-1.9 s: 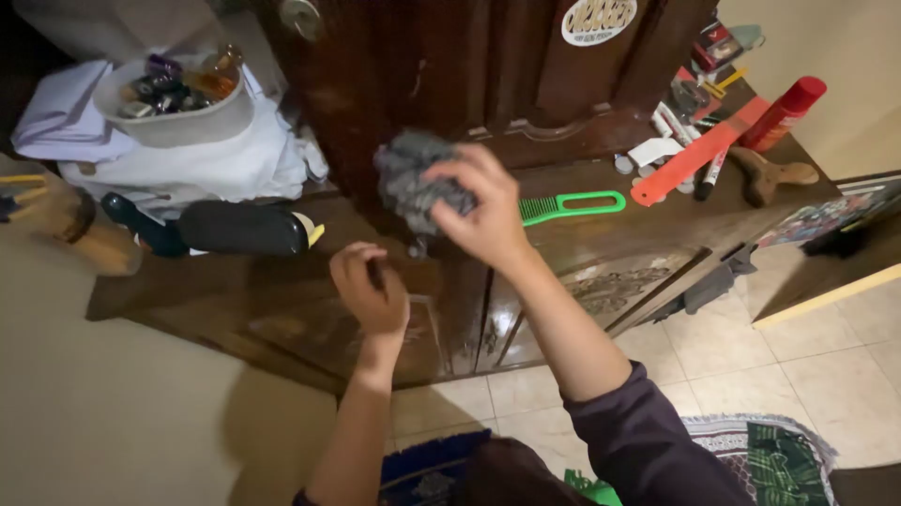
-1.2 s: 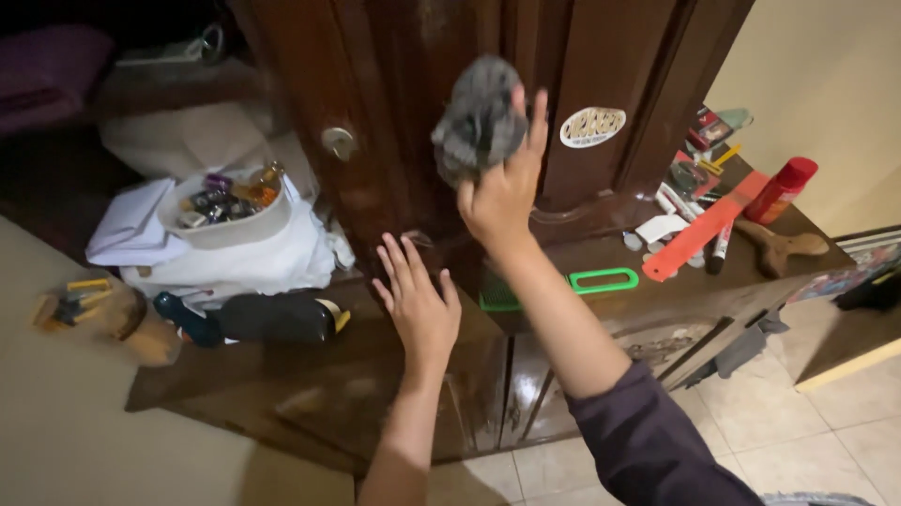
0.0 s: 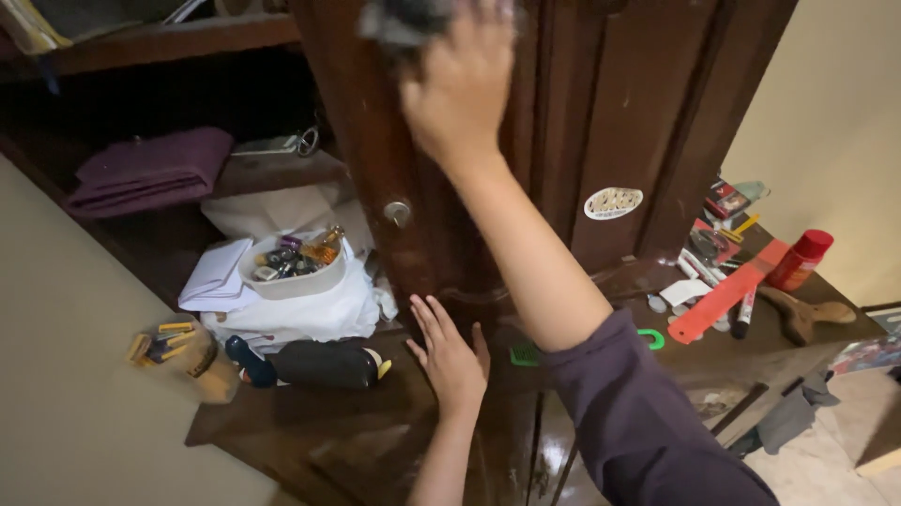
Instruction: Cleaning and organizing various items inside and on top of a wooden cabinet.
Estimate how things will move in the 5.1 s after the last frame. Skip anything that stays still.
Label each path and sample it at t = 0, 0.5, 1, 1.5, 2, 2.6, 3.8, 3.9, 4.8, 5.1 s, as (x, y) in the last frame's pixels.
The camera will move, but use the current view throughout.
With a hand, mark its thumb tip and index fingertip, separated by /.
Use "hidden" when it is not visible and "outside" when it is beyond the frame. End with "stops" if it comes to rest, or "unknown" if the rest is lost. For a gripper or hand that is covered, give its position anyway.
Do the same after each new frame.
grey checked cloth: (415, 20) outside (618, 21) outside (569, 68) (549, 231) (671, 313) (685, 326) (489, 368) (547, 353)
green comb: (586, 347) (586, 347) (586, 347) (586, 347) (586, 347) (586, 347) (586, 347) (600, 364) (467, 355) (461, 362)
left hand: (475, 324)/(426, 297) (475, 321)/(423, 296) (473, 323)/(421, 295) (475, 321)/(424, 296) (475, 325)/(428, 300) (456, 326)/(432, 303) (581, 397)/(558, 345) (578, 403)/(563, 353) (429, 409)/(426, 390) (427, 413)/(422, 394)
right hand: (410, 66)/(426, 39) (418, 40)/(434, 3) (590, 72)/(616, 12) outside (508, 120)/(565, 55) (542, 256)/(543, 222) (694, 324)/(700, 300) (710, 333)/(718, 308) (456, 388)/(456, 361) (530, 379)/(527, 352)

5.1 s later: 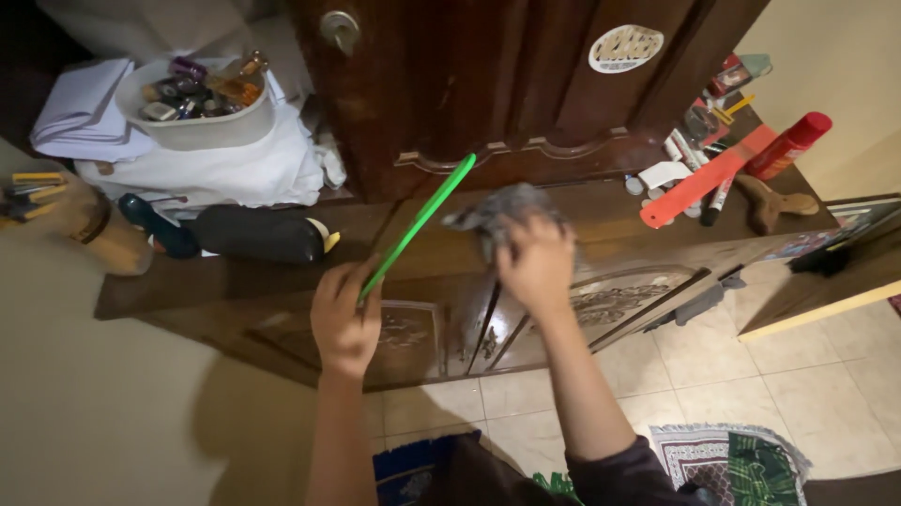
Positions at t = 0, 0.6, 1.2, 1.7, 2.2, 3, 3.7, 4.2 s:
grey checked cloth: (514, 221) (539, 219) (553, 218) (586, 242) (562, 253) (365, 225) (374, 224) (308, 240)
green comb: (420, 225) (450, 219) (497, 200) (516, 224) (512, 222) stops
black glasses case: (259, 235) (259, 235) (259, 235) (259, 235) (259, 235) (253, 229) (288, 230) (193, 340)
left hand: (377, 280)/(371, 259) (406, 272)/(404, 250) (449, 246)/(453, 220) (496, 256)/(487, 225) (461, 246)/(461, 225) (258, 220)/(172, 236) (269, 230)/(218, 251) (157, 339)/(113, 370)
right hand: (492, 247)/(492, 218) (515, 242)/(515, 218) (535, 240)/(547, 225) (608, 246)/(613, 238) (597, 256)/(615, 252) (387, 213)/(392, 208) (388, 218)/(395, 210) (278, 258)/(283, 228)

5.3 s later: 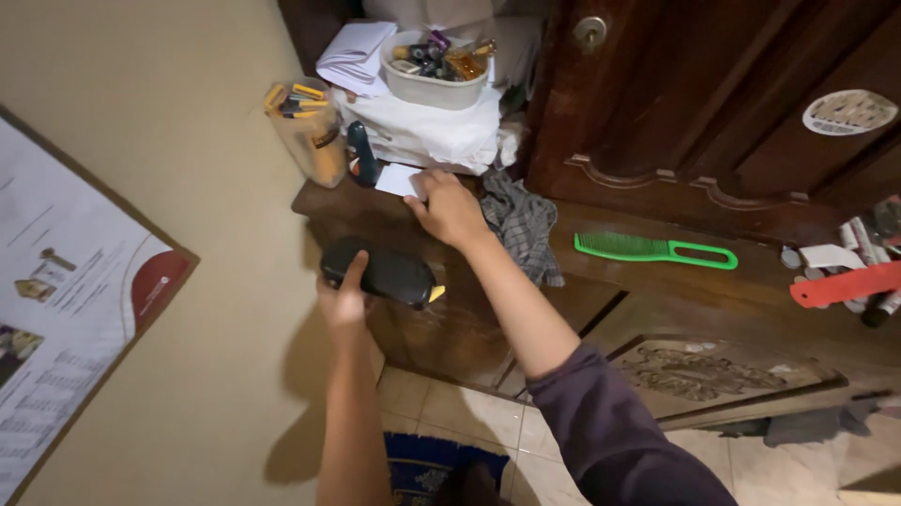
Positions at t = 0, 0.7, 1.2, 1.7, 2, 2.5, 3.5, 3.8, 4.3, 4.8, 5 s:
grey checked cloth: (521, 225) (521, 225) (521, 225) (521, 225) (521, 225) (498, 206) (473, 219) (532, 238) (589, 244) (528, 241) (501, 244)
black glasses case: (377, 271) (374, 275) (382, 280) (384, 272) (388, 271) (372, 280) (404, 242) (440, 201) (488, 191) stops
small white paper: (400, 180) (412, 197) (422, 192) (401, 224) (393, 239) (384, 259) (422, 220) (461, 180) hidden hidden hidden
left hand: (363, 256)/(338, 260) (355, 257)/(351, 252) (352, 255)/(376, 247) (376, 248)/(381, 237) (363, 254)/(391, 235) (356, 265)/(355, 252) (389, 232)/(379, 219) (433, 199)/(399, 190) (495, 186)/(442, 183) (491, 196)/(429, 198) (453, 190)/(389, 189)
right hand: (407, 200)/(415, 182) (427, 210)/(432, 197) (436, 206)/(437, 183) (413, 246)/(407, 220) (409, 253)/(409, 238) (474, 235)/(482, 199) (473, 251)/(478, 233) (552, 244)/(557, 235) (613, 253)/(619, 242) (551, 247)/(550, 233) (526, 248)/(523, 234)

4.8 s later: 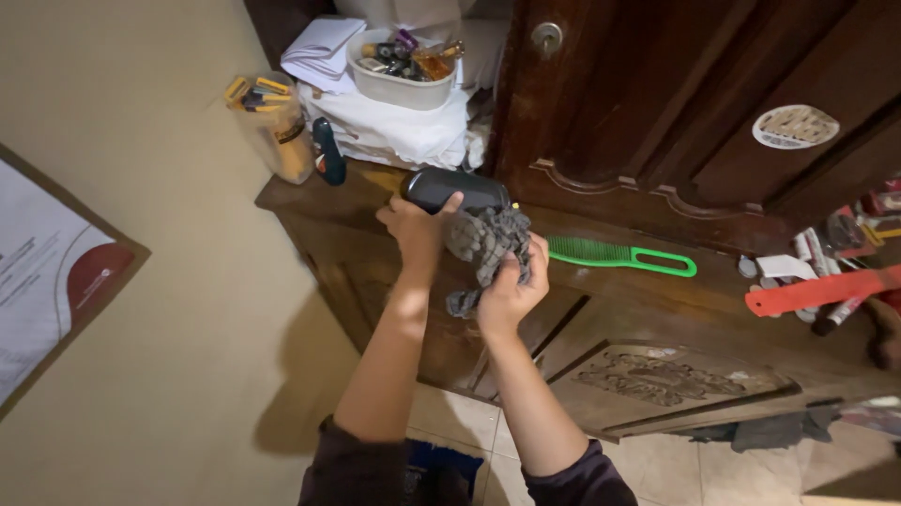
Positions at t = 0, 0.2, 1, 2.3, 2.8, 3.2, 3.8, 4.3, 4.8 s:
grey checked cloth: (486, 246) (458, 249) (321, 189) (319, 226) (348, 279) (317, 266) (327, 168) (271, 163) (289, 160)
plastic cup of yellow razors: (276, 126) (276, 126) (267, 110) (255, 135) (294, 246) (283, 256) (257, 274) (261, 277) (253, 281)
dark green deodorant bottle: (328, 150) (328, 150) (328, 150) (340, 157) (340, 203) (341, 234) hidden hidden hidden
left hand: (459, 200)/(398, 200) (419, 194)/(356, 191) (296, 136)/(223, 120) (287, 155)/(229, 130) (264, 279)/(283, 203) (281, 304)/(273, 228) (246, 302)/(244, 238) (265, 324)/(247, 249) (254, 332)/(247, 257)
right hand: (510, 253)/(509, 238) (484, 253)/(482, 239) (313, 186)/(324, 168) (307, 169)/(330, 151) (323, 254)/(328, 234) (299, 247)/(285, 183) (302, 207)/(313, 166) (258, 195)/(263, 158) (271, 195)/(279, 158)

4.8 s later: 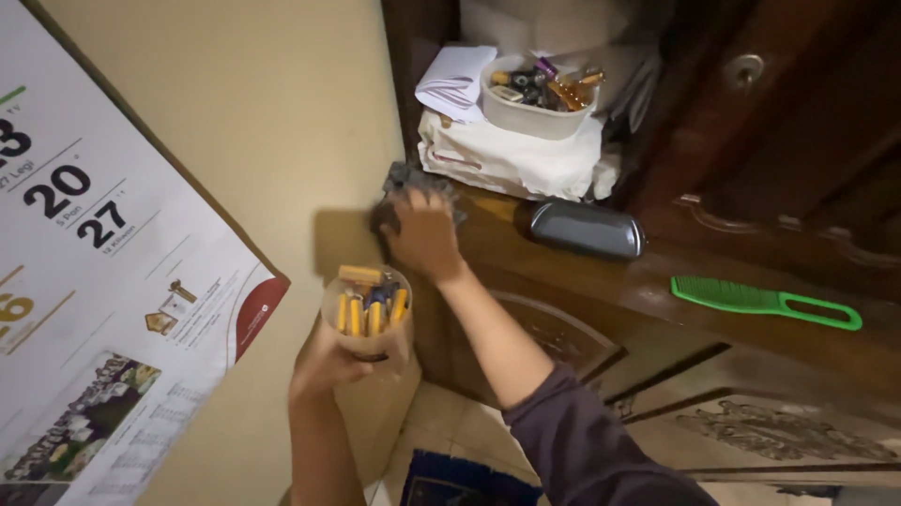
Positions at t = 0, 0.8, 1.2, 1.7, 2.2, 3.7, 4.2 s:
grey checked cloth: (415, 197) (397, 111) (385, 87) (374, 129) (413, 201) (489, 270) (490, 269)
plastic cup of yellow razors: (367, 315) (364, 303) (362, 302) (362, 318) (369, 313) (417, 173) (426, 168)
left hand: (379, 372)/(363, 291) (364, 364)/(352, 280) (361, 364)/(350, 280) (356, 379)/(352, 280) (368, 376)/(365, 288) (448, 196)/(395, 168) (459, 198)/(397, 159)
right hand: (385, 228)/(396, 192) (398, 147)/(404, 79) (389, 114)/(383, 71) (384, 159)/(369, 120) (415, 228)/(413, 183) (484, 295)/(502, 278) (488, 293)/(505, 276)

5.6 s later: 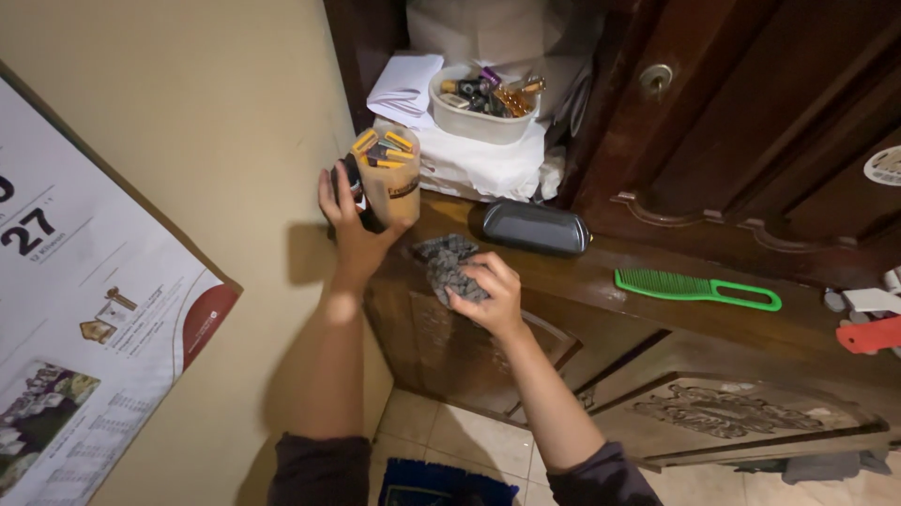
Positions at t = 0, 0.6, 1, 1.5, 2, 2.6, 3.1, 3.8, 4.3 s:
grey checked cloth: (452, 267) (510, 314) (650, 340) (652, 340) (712, 361) (866, 414) outside (862, 440) (890, 436)
left hand: (411, 220)/(336, 165) (424, 272)/(381, 239) (572, 321)/(572, 299) (654, 356)/(662, 340) (692, 363)/(702, 355) (796, 403)/(822, 406) (852, 399)/(881, 392) (878, 384)/(889, 384) (884, 382)/outside
right hand: (450, 288)/(464, 272) (513, 314)/(529, 305) (636, 356)/(661, 355) (628, 352)/(651, 342) (699, 372)/(727, 367) (861, 422)/outside outside (857, 429)/(868, 441) (858, 427)/(894, 429)

